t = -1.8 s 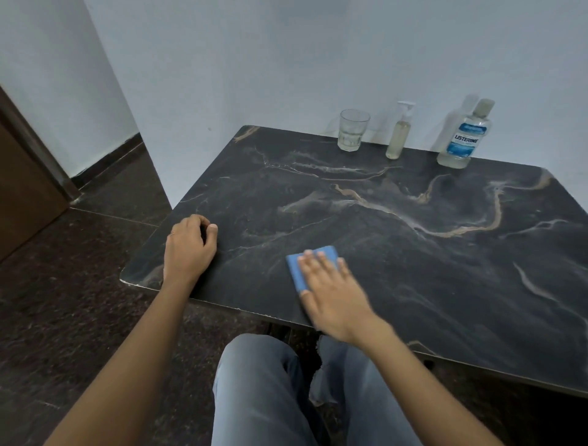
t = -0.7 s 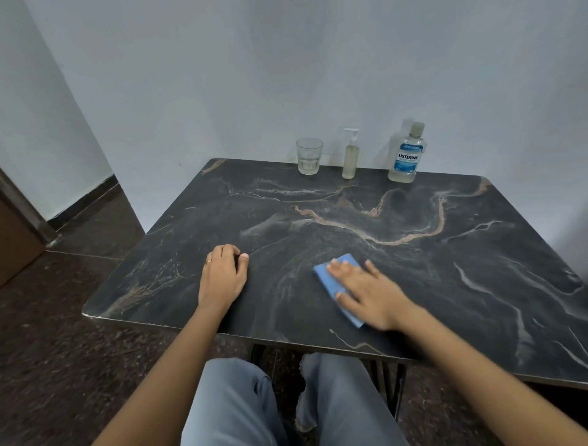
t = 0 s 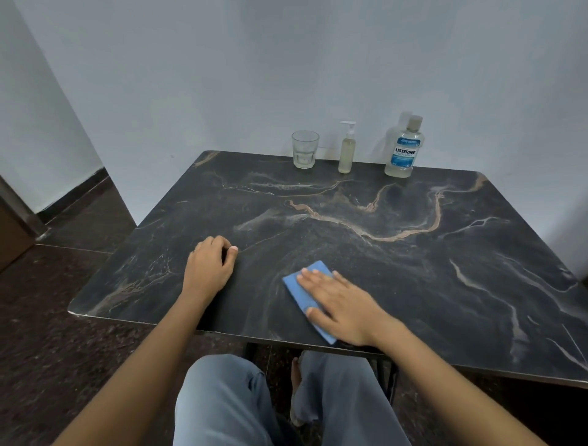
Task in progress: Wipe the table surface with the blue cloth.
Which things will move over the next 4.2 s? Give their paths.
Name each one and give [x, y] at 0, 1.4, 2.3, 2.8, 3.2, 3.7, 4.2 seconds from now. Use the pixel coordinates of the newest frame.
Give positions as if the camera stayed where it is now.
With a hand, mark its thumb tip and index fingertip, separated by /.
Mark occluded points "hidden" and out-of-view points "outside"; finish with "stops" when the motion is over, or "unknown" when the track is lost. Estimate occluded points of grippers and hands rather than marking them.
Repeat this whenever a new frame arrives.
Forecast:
blue cloth: [314, 298] [263, 306] [222, 207] [101, 310] [157, 232] [251, 176] [233, 163]
left hand: [231, 247]/[227, 252] [190, 237]/[192, 244] [112, 242]/[120, 249] [24, 275]/[38, 276] [116, 231]/[114, 230] [203, 197]/[199, 197] [206, 193]/[200, 191]
right hand: [309, 304]/[302, 271] [262, 321]/[245, 291] [203, 214]/[212, 197] [81, 323]/[62, 309] [152, 230]/[142, 217] [246, 172]/[247, 163] [226, 160]/[225, 153]

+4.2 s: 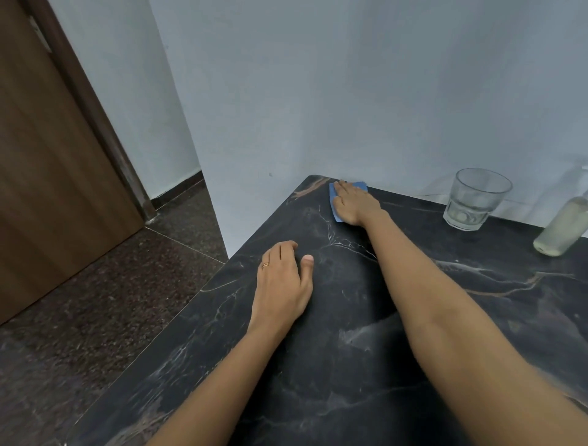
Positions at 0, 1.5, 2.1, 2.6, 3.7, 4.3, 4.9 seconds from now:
blue cloth: [346, 199] [402, 217] [484, 267] [450, 251] [491, 263] [469, 222] hidden
clear drinking glass: [475, 200] [475, 200] [475, 200] [475, 200] [465, 196] [435, 164] [452, 168]
left hand: [305, 254]/[296, 244] [304, 255]/[298, 251] [369, 278]/[358, 276] [374, 279]/[365, 276] [493, 211]/[436, 175] [465, 173]/[424, 131] [484, 177]/[446, 139]
right hand: [337, 196]/[338, 183] [389, 215]/[397, 201] [466, 258]/[472, 238] [429, 244]/[441, 230] [469, 252]/[476, 232] [443, 216]/[467, 208] unknown

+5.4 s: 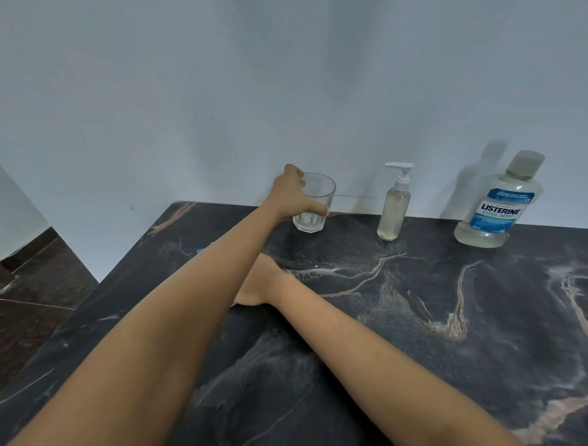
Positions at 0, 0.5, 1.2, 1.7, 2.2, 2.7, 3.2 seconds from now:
blue cloth: hidden [255, 293] [265, 241] [219, 248] [207, 219] [199, 218] [204, 218]
left hand: [327, 211]/[302, 178] [277, 200]/[251, 185] [162, 243]/[155, 244] [158, 243]/[155, 248] [159, 241]/[158, 249] [162, 242]/[161, 249] [229, 245]/[225, 250]

